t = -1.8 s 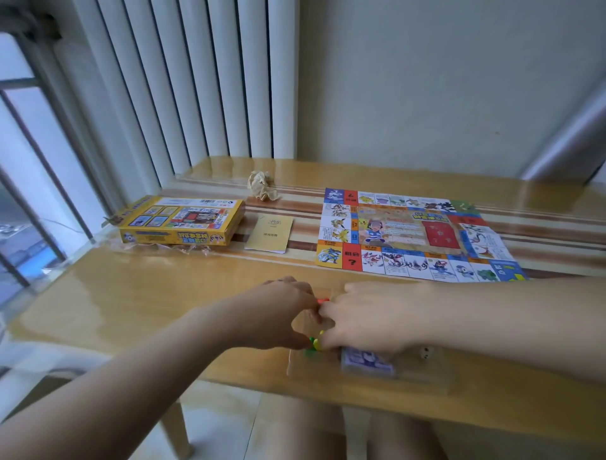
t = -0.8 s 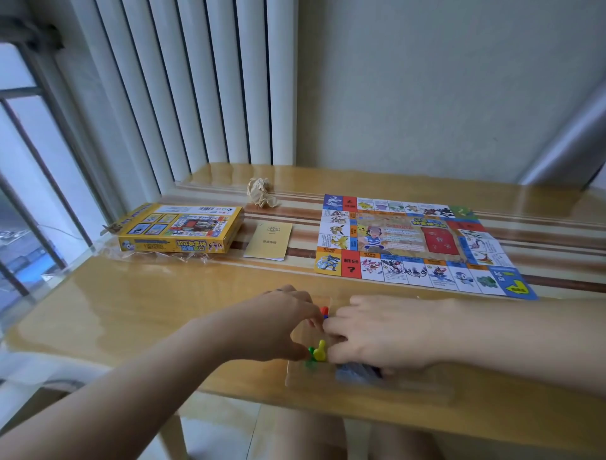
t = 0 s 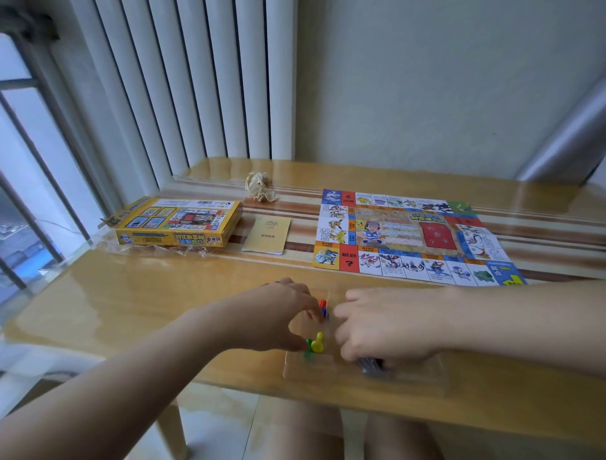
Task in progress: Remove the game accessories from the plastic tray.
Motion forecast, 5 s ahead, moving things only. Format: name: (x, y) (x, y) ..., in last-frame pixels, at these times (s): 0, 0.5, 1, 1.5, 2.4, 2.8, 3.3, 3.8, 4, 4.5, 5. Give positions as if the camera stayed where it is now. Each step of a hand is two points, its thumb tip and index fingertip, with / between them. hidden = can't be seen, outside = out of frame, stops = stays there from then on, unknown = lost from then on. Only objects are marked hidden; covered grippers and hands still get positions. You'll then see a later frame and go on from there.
stack of purple play money: (372, 364) (366, 368) (368, 360) (409, 243) (497, 320) hidden hidden hidden hidden hidden (499, 319)
bunch of small colorful tokens: hidden hidden hidden (403, 304) (403, 304) (403, 304) (394, 302) (396, 304) (397, 303) (400, 301) (418, 249)
left hand: (316, 340)/(332, 311) (316, 340)/(332, 311) (320, 335)/(336, 311) (404, 246)/(410, 238) (394, 278)/(401, 282) (387, 293)/(382, 284) (386, 303)/(371, 288) (395, 303)/(374, 297) (395, 303)/(379, 297) (395, 302)/(390, 294) (410, 253)/(400, 245)
right hand: (371, 353)/(357, 352) (350, 349)/(338, 347) (373, 355)/(353, 346) (401, 249)/(395, 231) (500, 314)/(496, 307) (416, 285)/(417, 292) (399, 308)/(406, 294) (404, 303)/(393, 296) (403, 304)/(391, 294) (401, 304)/(400, 294) (417, 259)/(403, 242)

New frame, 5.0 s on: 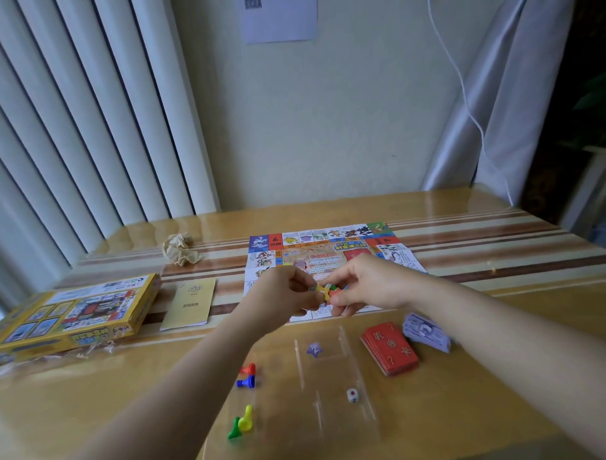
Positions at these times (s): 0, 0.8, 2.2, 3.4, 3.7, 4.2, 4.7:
bunch of small colorful tokens: (328, 292) (345, 298) (365, 297) (489, 278) (500, 287) stops
small blue token: (314, 349) (314, 349) (323, 332) (406, 286) (426, 275) hidden hidden
left hand: (324, 296)/(313, 290) (320, 307)/(324, 301) (325, 331)/(331, 318) (442, 276)/(440, 252) (439, 278)/(438, 261) (482, 296)/(500, 274) (483, 293)/(502, 266)
right hand: (331, 301)/(318, 284) (335, 296)/(330, 283) (355, 298)/(351, 285) (479, 276)/(476, 274) (492, 284)/(493, 288) (490, 284)/(493, 282) (518, 274)/(502, 261)

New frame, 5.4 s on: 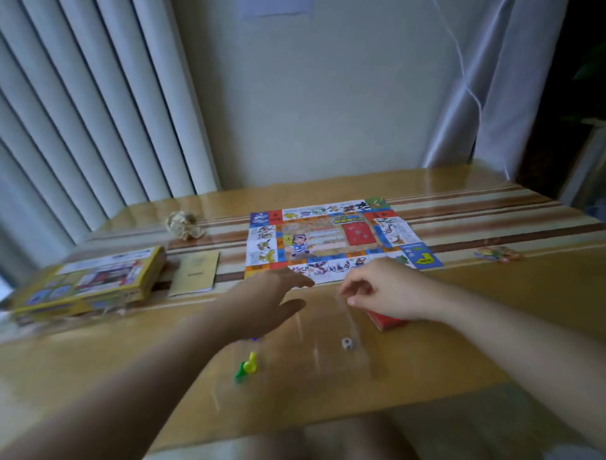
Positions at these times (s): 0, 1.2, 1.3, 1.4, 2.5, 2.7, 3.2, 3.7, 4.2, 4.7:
clear plastic tray: (294, 349) (294, 349) (294, 349) (294, 349) (294, 349) (276, 344) (181, 356) (131, 347) stops
white die: (347, 343) (351, 350) (352, 351) (351, 350) (328, 345) (303, 342) (318, 345) (334, 348) (350, 351) (352, 351)
bunch of colored pawns: (248, 364) (253, 363) (256, 370) (256, 369) hidden hidden hidden hidden (314, 351) (306, 351)
left hand: (308, 297)/(319, 277) (283, 381)/(273, 337) (283, 396)/(266, 351) (278, 393)/(261, 353) (252, 366)/(247, 375) (233, 359)/(215, 375) (170, 313)/(137, 340) (304, 297)/(292, 314) (325, 351)/(320, 343) (337, 357)/(328, 340)
right hand: (345, 299)/(334, 296) (368, 332)/(360, 340) (363, 336)/(358, 341) (353, 341)/(354, 343) (318, 344)/(312, 346) (293, 341)/(289, 345) (186, 351)/(183, 351) (315, 317)/(316, 323) (337, 348)/(334, 348) (361, 327)/(357, 320)

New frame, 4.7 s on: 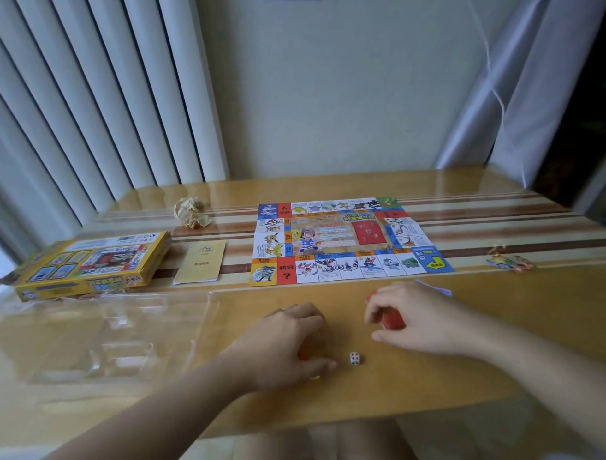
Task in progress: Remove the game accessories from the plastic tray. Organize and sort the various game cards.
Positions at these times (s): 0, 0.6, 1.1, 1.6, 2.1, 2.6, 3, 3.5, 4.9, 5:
deck of game cards: (392, 319) (391, 310) (393, 312) (386, 307) (339, 264) (333, 272) (333, 260) (317, 279) (321, 292) (319, 291)
left hand: (339, 364)/(329, 344) (354, 300)/(358, 299) (349, 301)/(355, 299) (353, 277)/(354, 273) (355, 258)/(369, 272) (353, 265)/(356, 271) (347, 259)/(358, 269) (326, 277)/(341, 269) (331, 289)/(330, 277) (330, 290)/(326, 274)
right hand: (364, 334)/(361, 326) (396, 318)/(368, 285) (393, 325)/(375, 293) (387, 317)/(370, 293) (329, 289)/(326, 258) (315, 300)/(298, 255) (321, 297)/(304, 234) (319, 287)/(319, 242) (345, 281)/(339, 283) (346, 279)/(340, 281)

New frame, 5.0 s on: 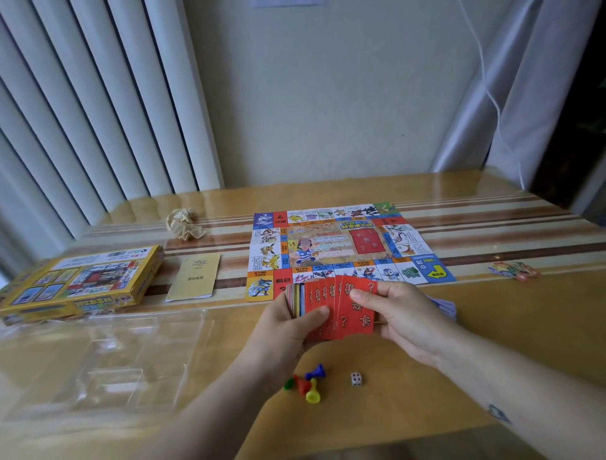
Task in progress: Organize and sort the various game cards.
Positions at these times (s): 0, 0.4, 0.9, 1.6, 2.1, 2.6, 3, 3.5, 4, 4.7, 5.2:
deck of game cards: (318, 308) (306, 307) (297, 304) (285, 317) (312, 333) (348, 338) (355, 336) (392, 342) (391, 338) (389, 336) (400, 329)
bunch of red chance cards: hidden (347, 307) (340, 300) (403, 359) (390, 388) (405, 401) stops
blue-bordered card: hidden hidden hidden hidden hidden (378, 346) (417, 339) (466, 385) stops
bunch of yellow cards: hidden hidden hidden hidden hidden hidden hidden hidden (451, 354) (449, 347) (502, 334)
left hand: (330, 306)/(326, 289) (329, 304)/(326, 287) (321, 302)/(318, 286) (303, 298)/(303, 296) (314, 322)/(331, 316) (375, 343)/(377, 319) (362, 335)/(369, 315) (403, 344)/(401, 321) (415, 349)/(415, 321) (409, 338)/(414, 324) (418, 320)/(413, 310)
right hand: (346, 293)/(340, 295) (348, 292)/(342, 289) (341, 287)/(335, 283) (398, 341)/(391, 315) (375, 360)/(379, 339) (366, 336)/(367, 326) (405, 332)/(402, 316) (443, 348)/(447, 333) (425, 337)/(425, 317) (429, 330)/(425, 310) (484, 323)/(468, 299)

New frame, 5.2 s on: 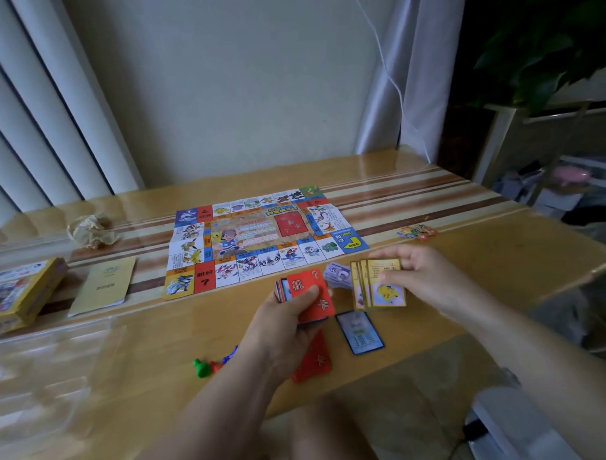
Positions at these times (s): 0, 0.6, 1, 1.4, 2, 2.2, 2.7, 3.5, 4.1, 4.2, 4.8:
deck of game cards: (306, 297) (295, 301) (269, 315) (246, 312) (291, 311) (291, 314) (323, 311) (325, 305) (304, 310) (301, 310) (255, 302)
bunch of yellow cards: (379, 283) (397, 325) stops
red chance card: hidden hidden (300, 307) (300, 349) (306, 362) stops
blue-bordered card: hidden hidden hidden (246, 313) (352, 302) (362, 334) (364, 340) stops
yellow card: hidden hidden hidden hidden (290, 313) (290, 316) (347, 309) (405, 324) (405, 324) (405, 324) hidden
pair of red chance cards: hidden hidden hidden hidden hidden hidden hidden (330, 305) (333, 307) (333, 305) (312, 294)
left hand: (320, 286)/(317, 277) (300, 286)/(304, 287) (291, 305)/(293, 296) (254, 306)/(259, 294) (298, 311)/(308, 295) (297, 313)/(304, 297) (348, 304)/(348, 293) (337, 301)/(332, 288) (325, 305)/(326, 289) (325, 305)/(323, 290) (267, 289)/(270, 279)
right hand: (379, 279)/(365, 260) (375, 275)/(368, 257) (295, 292)/(300, 282) (297, 343)/(296, 324) (341, 288)/(342, 280) (343, 321)/(346, 311) (339, 294)/(341, 286) (382, 284)/(384, 273) (327, 294)/(330, 286) (326, 292)/(329, 284) (308, 283)/(302, 264)

